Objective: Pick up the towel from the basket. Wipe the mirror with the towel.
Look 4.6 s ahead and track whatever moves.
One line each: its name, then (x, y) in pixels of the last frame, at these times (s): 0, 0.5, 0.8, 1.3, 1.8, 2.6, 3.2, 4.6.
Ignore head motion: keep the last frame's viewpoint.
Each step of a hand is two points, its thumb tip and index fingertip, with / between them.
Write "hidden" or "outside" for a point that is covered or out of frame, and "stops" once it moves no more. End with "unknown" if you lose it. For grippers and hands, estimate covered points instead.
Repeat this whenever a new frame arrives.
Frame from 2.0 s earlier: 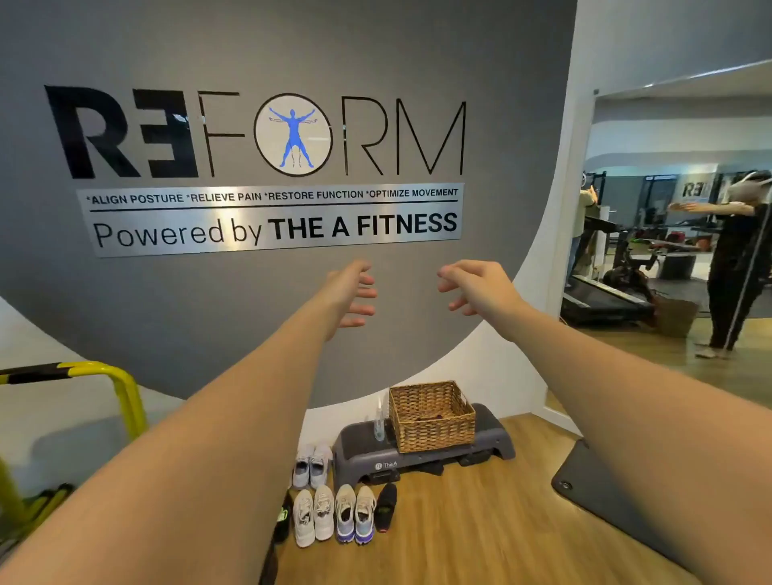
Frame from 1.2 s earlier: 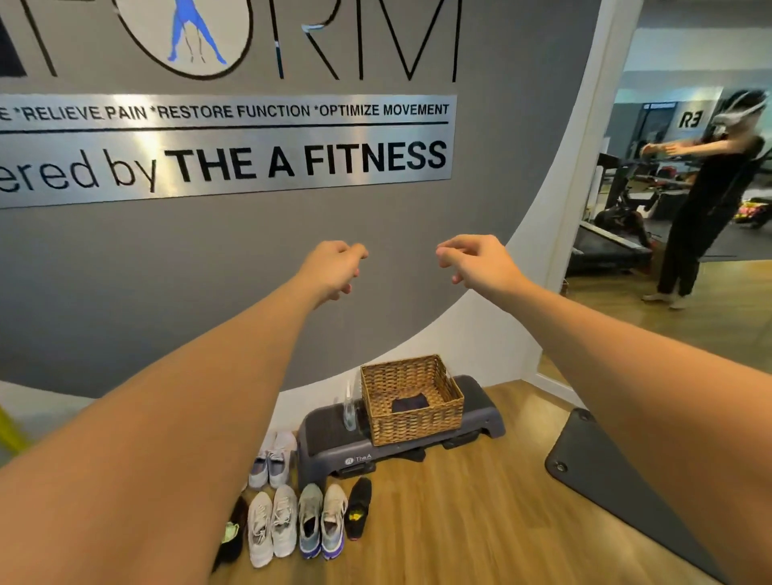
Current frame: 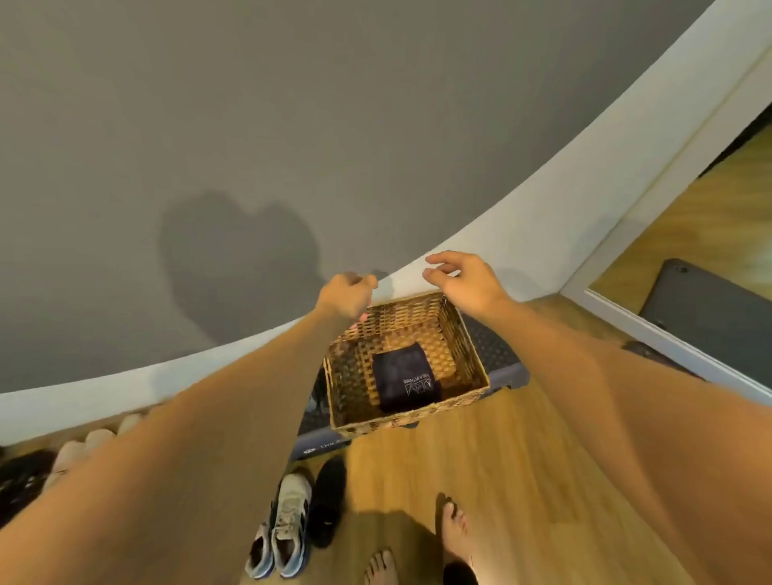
dark folded towel with white logo: (405, 378) (405, 378) (405, 375) (405, 374) (399, 294) outside hidden outside
left hand: (370, 280)/(371, 292) (387, 354)/(383, 355) (390, 374)/(376, 363) (395, 372)/(381, 360) (385, 288)/(367, 275) outside unknown
right hand: (424, 271)/(424, 261) (420, 355)/(423, 344) (414, 375)/(420, 356) (418, 372)/(415, 352) (419, 287)/(414, 263) unknown

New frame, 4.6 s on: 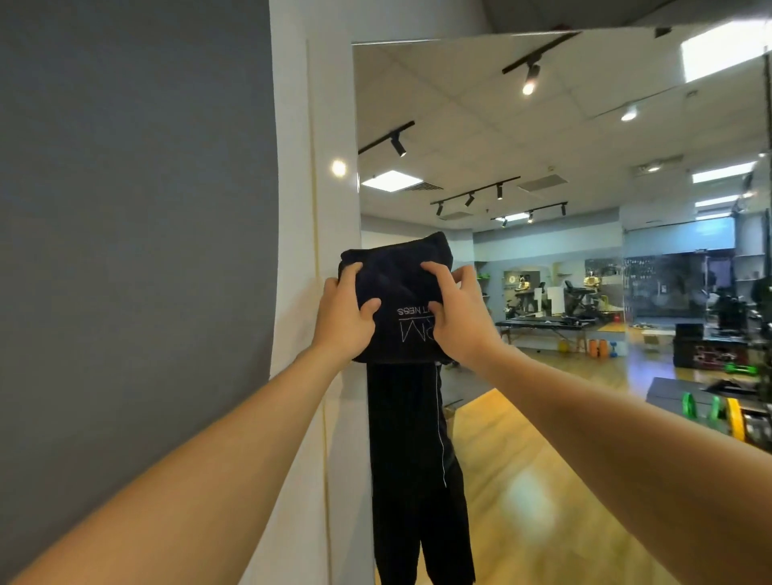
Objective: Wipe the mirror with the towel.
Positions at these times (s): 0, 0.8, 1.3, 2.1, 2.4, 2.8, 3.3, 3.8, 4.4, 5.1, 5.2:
dark folded towel with white logo: (397, 302) (405, 294) (406, 291) (398, 193) (398, 127) (398, 79) (404, 77) (464, 77) (580, 70) (709, 63) (717, 64)
left hand: (376, 297)/(360, 261) (393, 309)/(384, 262) (398, 311)/(392, 269) (392, 196)/(386, 151) (391, 126)/(384, 81) (388, 65)/(382, 25) (397, 65)/(389, 27) (461, 65)/(452, 29) (586, 58)/(577, 21) (726, 51)/(719, 14) (731, 52)/(725, 14)
right hand: (437, 309)/(426, 263) (401, 309)/(408, 261) (404, 310)/(410, 265) (401, 190)/(402, 147) (398, 119)/(399, 78) (396, 63)/(395, 26) (408, 60)/(403, 28) (473, 61)/(468, 30) (597, 57)/(593, 25) (734, 50)/(728, 19) (741, 49)/(736, 19)

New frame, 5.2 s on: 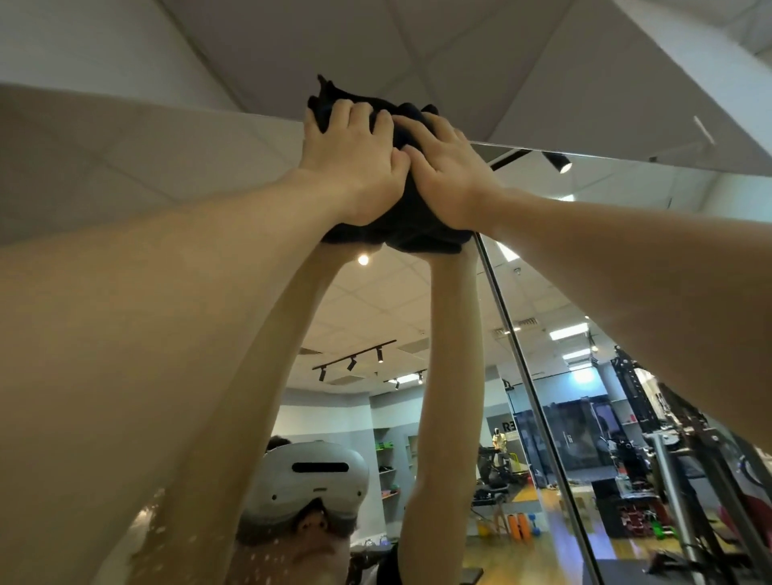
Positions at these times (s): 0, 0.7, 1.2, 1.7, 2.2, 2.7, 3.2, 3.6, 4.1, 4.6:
dark folded towel with white logo: (392, 172) (414, 229) (368, 226) (196, 209) outside outside outside outside outside outside
left hand: (391, 149)/(375, 111) (413, 220)/(392, 167) (361, 218)/(345, 162) (161, 193)/(166, 135) outside outside outside outside outside outside
right hand: (403, 147)/(393, 119) (427, 213)/(422, 166) (378, 207)/(377, 158) (188, 181)/(205, 127) outside outside outside outside outside outside

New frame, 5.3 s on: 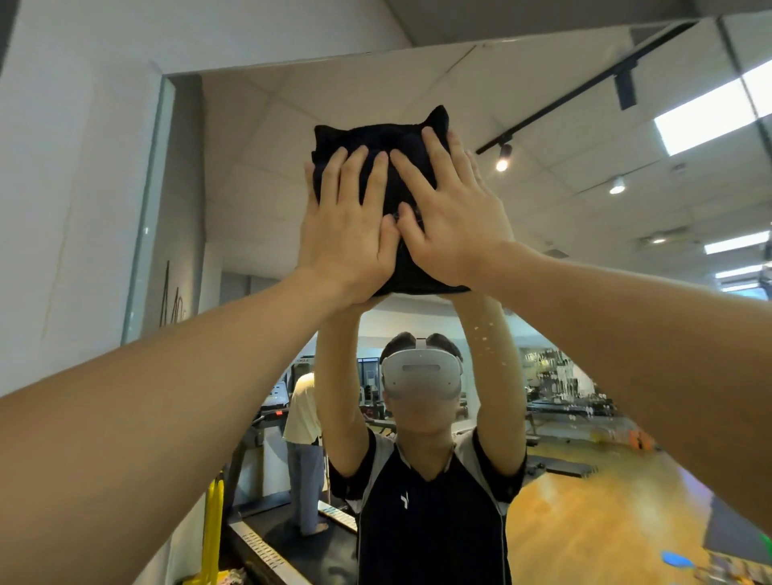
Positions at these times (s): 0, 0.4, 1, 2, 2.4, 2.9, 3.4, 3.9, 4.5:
dark folded towel with white logo: (388, 207) (492, 198) (689, 181) (751, 255) (741, 257) (638, 263) (483, 274) (291, 290) (183, 304)
left hand: (392, 211)/(378, 159) (502, 203)/(485, 147) (702, 184)/(685, 126) (758, 274)/(729, 208) (740, 281)/(715, 211) (634, 284)/(618, 215) (467, 293)/(457, 226) (280, 302)/(273, 243) (165, 310)/(161, 256)
right hand: (407, 201)/(407, 148) (519, 190)/(515, 137) (727, 171)/(715, 116) outside/(768, 199) (764, 267)/(756, 201) (662, 269)/(659, 204) (490, 282)/(494, 218) (294, 300)/(310, 237) (178, 316)/(199, 253)

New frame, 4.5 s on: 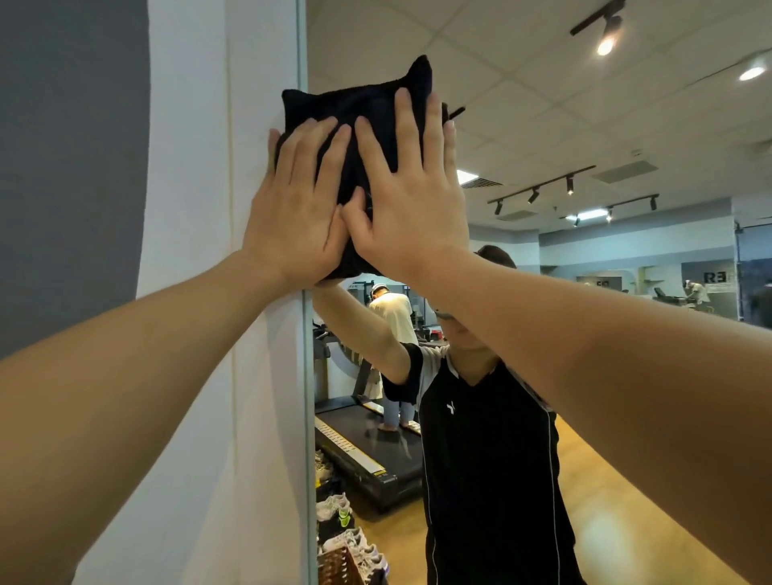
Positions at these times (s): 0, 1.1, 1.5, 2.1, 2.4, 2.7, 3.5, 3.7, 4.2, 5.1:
dark folded towel with white logo: (359, 179) (378, 273) (511, 285) (583, 134) (527, 221) (627, 306) outside (690, 154) outside outside
left hand: (346, 184)/(334, 126) (379, 296)/(366, 227) (516, 314)/(506, 232) (562, 161)/(557, 82) (518, 249)/(502, 176) (639, 350)/(617, 265) outside (673, 167)/(657, 93) outside outside
right hand: (362, 189)/(373, 121) (398, 289)/(402, 222) (545, 299)/(549, 225) (599, 140)/(610, 70) (554, 236)/(548, 168) (677, 327)/(665, 253) outside (721, 159)/(703, 92) outside outside

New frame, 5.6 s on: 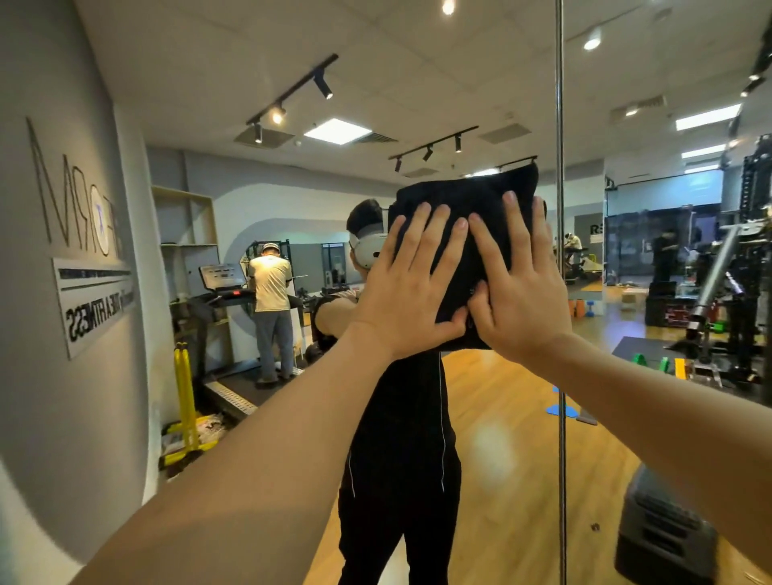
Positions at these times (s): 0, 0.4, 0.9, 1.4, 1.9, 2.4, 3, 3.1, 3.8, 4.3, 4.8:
dark folded towel with white logo: (462, 261) (341, 278) (198, 287) (47, 290) outside (5, 367) (86, 369) (115, 367) (400, 363) (508, 301) (520, 264)
left hand: (463, 301)/(453, 222) (335, 321)/(324, 241) (192, 328)/(176, 250) (53, 330)/(27, 254) outside (7, 406)/outside (106, 406)/(73, 338) (141, 405)/(109, 336) (413, 398)/(396, 327) (511, 321)/(511, 255) (520, 297)/(514, 231)
right hand: (480, 276)/(482, 214) (350, 300)/(353, 236) (198, 310)/(200, 243) (49, 318)/(45, 249) outside (4, 400)/(6, 332) (110, 396)/(100, 336) (150, 394)/(136, 333) (423, 382)/(423, 323) (533, 305)/(534, 250) (539, 286)/(548, 229)

